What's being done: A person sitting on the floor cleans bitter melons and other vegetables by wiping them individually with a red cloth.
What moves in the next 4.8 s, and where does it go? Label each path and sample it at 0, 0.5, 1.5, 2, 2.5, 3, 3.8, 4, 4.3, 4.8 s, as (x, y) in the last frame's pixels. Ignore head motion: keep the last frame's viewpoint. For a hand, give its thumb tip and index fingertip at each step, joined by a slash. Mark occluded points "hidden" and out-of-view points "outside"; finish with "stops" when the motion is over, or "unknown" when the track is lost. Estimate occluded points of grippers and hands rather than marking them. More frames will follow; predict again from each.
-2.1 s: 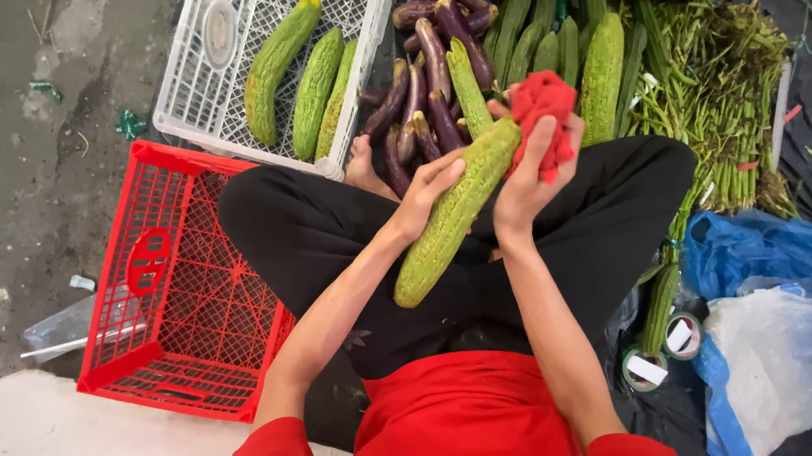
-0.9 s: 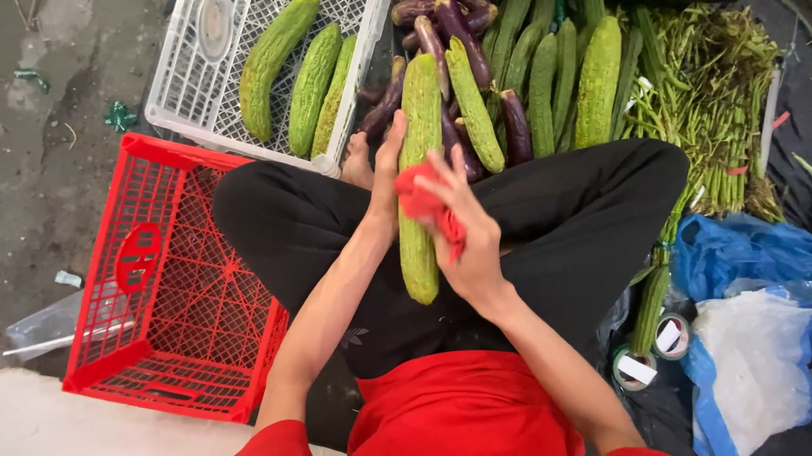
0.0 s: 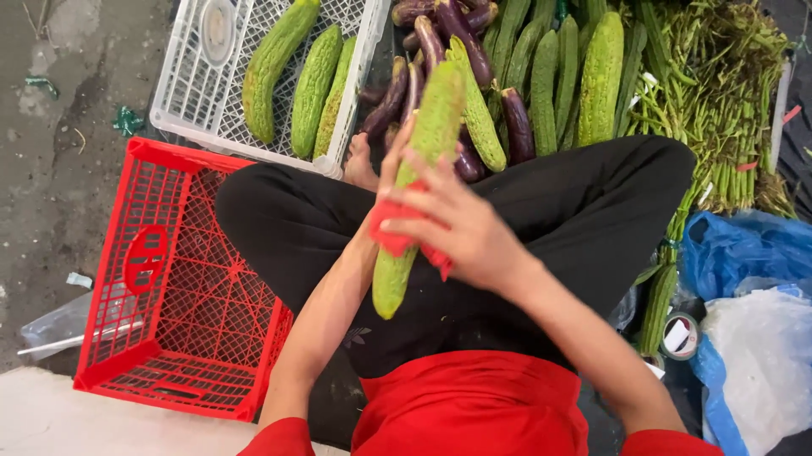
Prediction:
large green bitter melon: (416, 187) (405, 185) (419, 186) (464, 180) (433, 168) (451, 188) (467, 191) (472, 193) (483, 191) (467, 190)
red cloth: (403, 225) (407, 205) (434, 196) (538, 76) (468, 164) (543, 86) (491, 151) (518, 120) (556, 95) (523, 102)
left hand: (405, 125)/(443, 113) (394, 118)/(437, 109) (387, 136)/(410, 122) (477, 201)/(480, 124) (431, 167)/(455, 185) (447, 204)/(475, 195) (476, 216)/(471, 141) (479, 220)/(478, 143) (483, 225)/(485, 144) (443, 146)/(484, 128)
right hand: (410, 231)/(390, 216) (411, 209)/(394, 201) (422, 200)/(423, 173) (517, 80)/(541, 43) (455, 175)/(463, 128) (530, 92)/(541, 71) (467, 165)/(488, 98) (499, 124)/(521, 75) (537, 86)/(541, 66) (503, 102)/(511, 82)

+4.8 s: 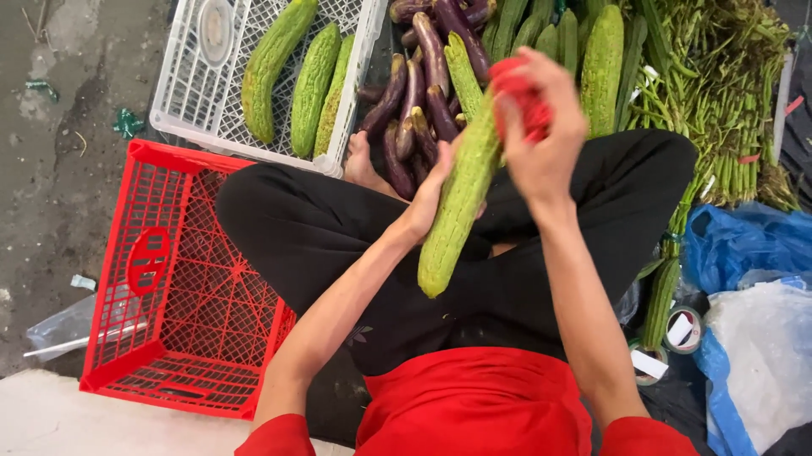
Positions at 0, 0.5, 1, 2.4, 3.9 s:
large green bitter melon: (466, 187) (459, 171) (460, 182) (477, 184) (459, 194)
red cloth: (520, 99) (456, 184) (479, 150) (545, 79) (497, 113)
left hand: (441, 144)/(483, 125) (386, 143)/(429, 118) (416, 167)/(460, 118) (443, 160)/(477, 122) (427, 146)/(481, 143)
right hand: (501, 99)/(508, 79) (421, 200)/(431, 173) (449, 153)/(503, 74) (530, 70)/(522, 69) (474, 111)/(502, 55)

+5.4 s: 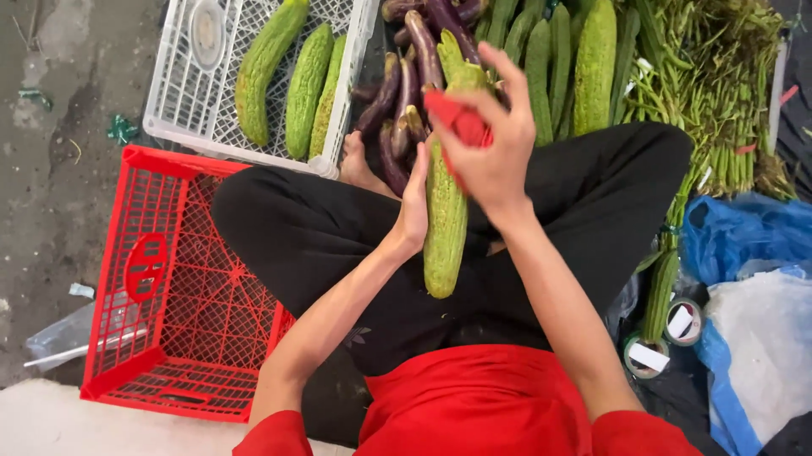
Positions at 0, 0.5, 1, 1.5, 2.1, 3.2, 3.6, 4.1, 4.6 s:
large green bitter melon: (448, 184) (442, 193) (450, 195) (442, 181) (443, 179) (429, 161) (427, 172) (444, 194) (442, 183)
red cloth: (458, 124) (479, 94) (466, 137) (427, 203) (451, 192) (452, 233) (435, 138) (448, 97) (470, 59)
left hand: (425, 148)/(457, 127) (407, 136)/(454, 106) (391, 153)/(460, 112) (389, 155)/(428, 132) (453, 155)/(462, 123) (402, 133)/(396, 121) (404, 126)/(453, 131) (423, 136)/(472, 164) (406, 135)/(468, 155)
right hand: (433, 123)/(444, 102) (472, 78)/(474, 71) (441, 115)/(468, 143) (382, 195)/(407, 212) (407, 208)/(425, 190) (420, 252)/(425, 219) (407, 168)/(406, 123) (437, 88)/(446, 53) (454, 52)/(468, 33)

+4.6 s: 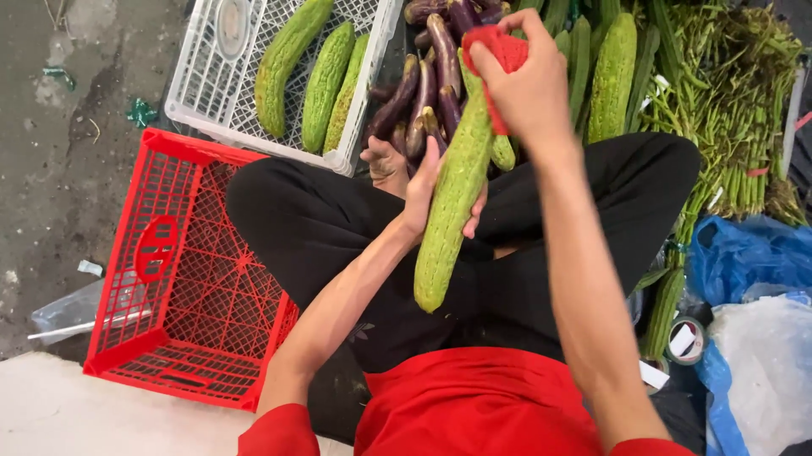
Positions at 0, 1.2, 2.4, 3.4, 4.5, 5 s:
large green bitter melon: (459, 186) (451, 200) (398, 141) (372, 136) (414, 136) (407, 99)
red cloth: (495, 63) (488, 112) (462, 225) (415, 256) (452, 233) (434, 197)
left hand: (426, 136)/(487, 159) (413, 144)/(488, 179) (367, 106)/(409, 83) (335, 98)/(377, 76) (401, 88)/(396, 101) (377, 93)/(420, 67)
right hand: (479, 55)/(495, 37) (466, 104)/(528, 29) (419, 246)/(450, 207) (421, 255)/(399, 258) (425, 217)/(450, 174) (403, 198)/(437, 136)

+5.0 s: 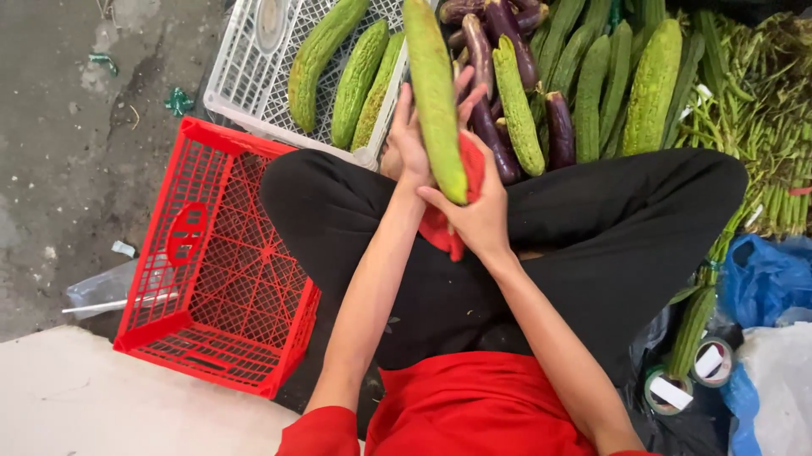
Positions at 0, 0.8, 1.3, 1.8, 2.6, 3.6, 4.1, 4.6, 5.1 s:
large green bitter melon: (434, 96) (370, 91) (369, 70) (341, 54) stops
red cloth: (457, 196) (492, 199) (492, 201) (492, 201) (586, 125) (576, 134) (529, 166) (540, 181) (540, 181)
yellow-tipped bitter melon: (652, 87) (652, 87) (652, 87) (652, 87) (652, 87) (599, 96) (532, 126) (515, 129) (514, 131)
left hand: (405, 90)/(450, 65) (356, 95)/(383, 72) (391, 80)/(388, 50) (434, 98)/(456, 82) (444, 113)/(452, 101) (450, 114)/(464, 109) (490, 167)/(482, 114) (483, 162)/(494, 110) (484, 165)/(493, 112)
right hand: (425, 195)/(463, 135) (493, 180)/(505, 150) (497, 180)/(506, 160) (498, 180)/(506, 160) (586, 110)/(613, 81) (577, 128)/(601, 73) (507, 170)/(499, 108) (468, 301)/(453, 295) (537, 219)/(553, 182)

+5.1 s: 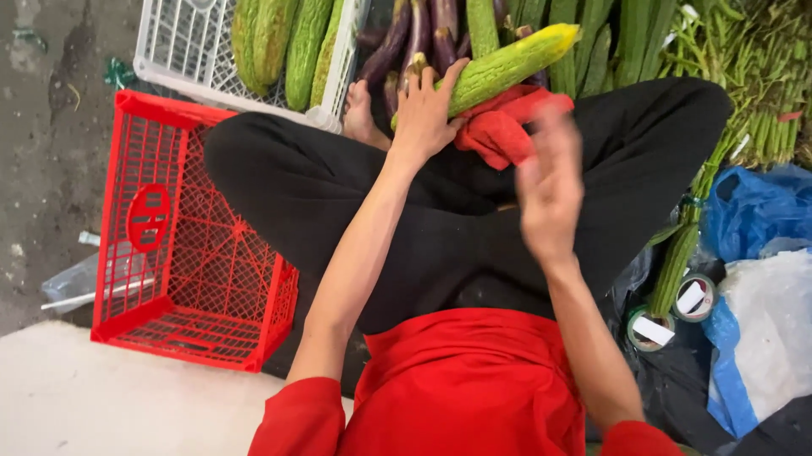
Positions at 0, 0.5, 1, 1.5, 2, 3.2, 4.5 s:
yellow-tipped bitter melon: (488, 76) (504, 72) (505, 55) (504, 58) (527, 81) (484, 80) (455, 90)
left hand: (461, 118)/(465, 57) (467, 126)/(460, 72) (467, 130)/(461, 75) (466, 129)/(460, 75) (472, 135)/(482, 73) (495, 119)/(473, 27) (486, 105)/(491, 73)
right hand: (512, 171)/(527, 127) (514, 92)/(524, 65) (464, 115)/(495, 56) (463, 114)/(495, 57) (568, 85)/(589, 53) (485, 107)/(527, 30) (432, 113)/(470, 59)

